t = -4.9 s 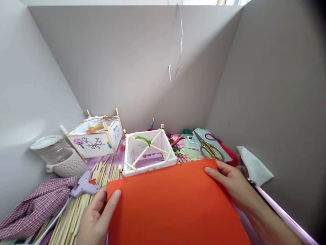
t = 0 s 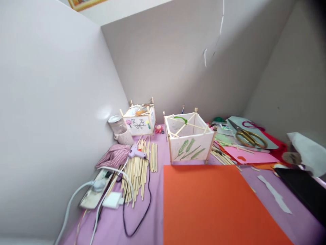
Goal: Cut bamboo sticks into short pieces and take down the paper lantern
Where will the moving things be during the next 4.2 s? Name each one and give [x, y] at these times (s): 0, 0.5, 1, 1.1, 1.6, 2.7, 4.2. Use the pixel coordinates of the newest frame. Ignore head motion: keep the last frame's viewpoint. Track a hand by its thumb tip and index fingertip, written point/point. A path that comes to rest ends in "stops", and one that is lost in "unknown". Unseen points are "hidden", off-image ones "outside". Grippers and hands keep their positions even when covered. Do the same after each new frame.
orange paper sheet: [214, 208] [214, 208] [214, 208] [216, 206] [213, 204] [209, 202] [206, 193]

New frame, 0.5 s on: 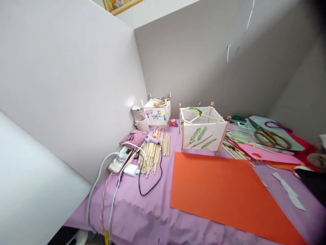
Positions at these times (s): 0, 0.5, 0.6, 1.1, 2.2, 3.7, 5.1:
orange paper sheet: [222, 189] [222, 189] [220, 187] [218, 188] [215, 185] [212, 179] [210, 177]

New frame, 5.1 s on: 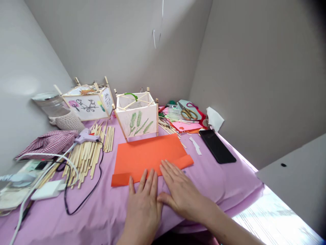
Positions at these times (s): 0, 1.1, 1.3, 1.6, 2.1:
left hand: [161, 194]/[159, 176] [136, 192]/[123, 179] [146, 190]/[145, 172] [149, 192]/[144, 172] [148, 195]/[146, 176]
right hand: [157, 199]/[160, 167] [170, 185]/[173, 160] [150, 201]/[150, 168] [157, 197]/[158, 167] [211, 148]/[216, 141]

